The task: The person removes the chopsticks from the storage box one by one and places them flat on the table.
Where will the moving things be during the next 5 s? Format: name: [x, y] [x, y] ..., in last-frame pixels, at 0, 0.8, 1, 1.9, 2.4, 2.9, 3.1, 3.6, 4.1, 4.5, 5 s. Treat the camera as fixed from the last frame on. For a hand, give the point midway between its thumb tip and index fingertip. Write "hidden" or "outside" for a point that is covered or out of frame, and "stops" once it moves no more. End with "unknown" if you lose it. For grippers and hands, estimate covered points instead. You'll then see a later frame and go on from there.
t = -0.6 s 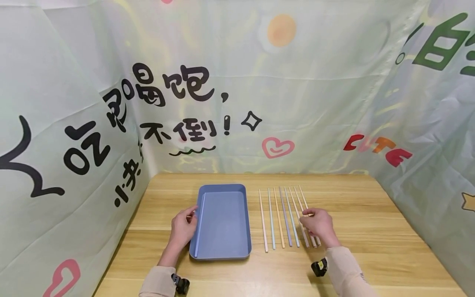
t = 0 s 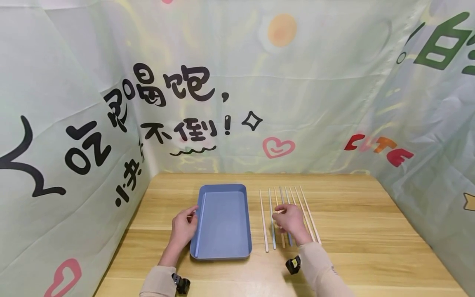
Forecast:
right hand: [279, 214] [249, 216] [246, 217] [220, 224] [210, 231] [206, 235] [205, 235] [202, 238] [203, 238] [205, 241] [210, 237]

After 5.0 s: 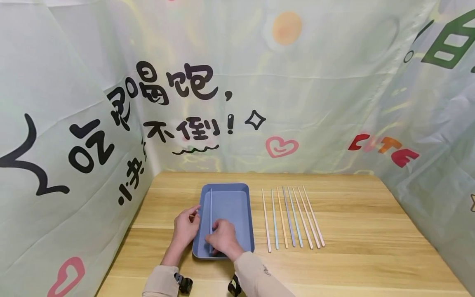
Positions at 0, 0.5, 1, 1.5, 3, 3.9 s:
lavender-blue chopstick: [211, 218] [226, 209] [248, 202] [268, 202] [323, 212] [321, 216]
right hand: [213, 237] [228, 222] [251, 213] [272, 211] [330, 223] [332, 230]

